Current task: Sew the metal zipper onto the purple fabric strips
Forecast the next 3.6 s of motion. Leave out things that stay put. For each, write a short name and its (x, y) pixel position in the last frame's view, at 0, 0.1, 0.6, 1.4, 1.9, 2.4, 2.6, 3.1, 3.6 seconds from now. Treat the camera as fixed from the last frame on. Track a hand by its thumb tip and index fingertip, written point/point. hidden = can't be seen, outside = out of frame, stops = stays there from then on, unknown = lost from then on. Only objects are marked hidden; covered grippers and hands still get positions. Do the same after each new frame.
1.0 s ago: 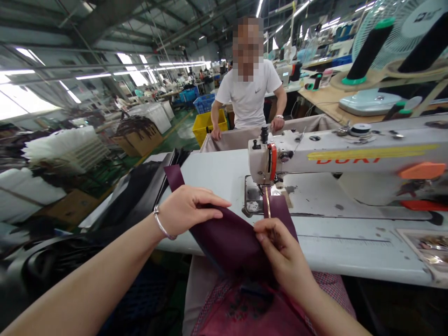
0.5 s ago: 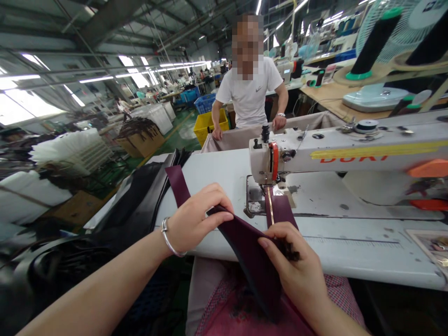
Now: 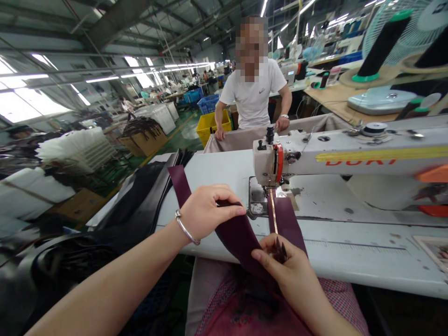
purple fabric strip with dark backing: (242, 239) (238, 240) (257, 240) (259, 240) (261, 240) (257, 239) stops
purple strip with metal zipper: (286, 226) (286, 226) (286, 222) (284, 218) (291, 234) (287, 232) (286, 232) (287, 236) (287, 236)
small metal thread snips: (279, 250) (279, 250) (284, 228) (285, 229) (284, 216) (280, 212) stops
left hand: (245, 209)/(242, 211) (248, 207)/(244, 208) (272, 201)/(270, 201) (270, 217)/(276, 206) (271, 216)/(276, 204) (268, 212)/(272, 201) (268, 210)/(272, 200) stops
right hand: (255, 251)/(261, 256) (254, 255)/(260, 256) (270, 233)/(268, 227) (274, 239)/(275, 231) (286, 214)/(275, 204) (281, 212)/(273, 202) stops

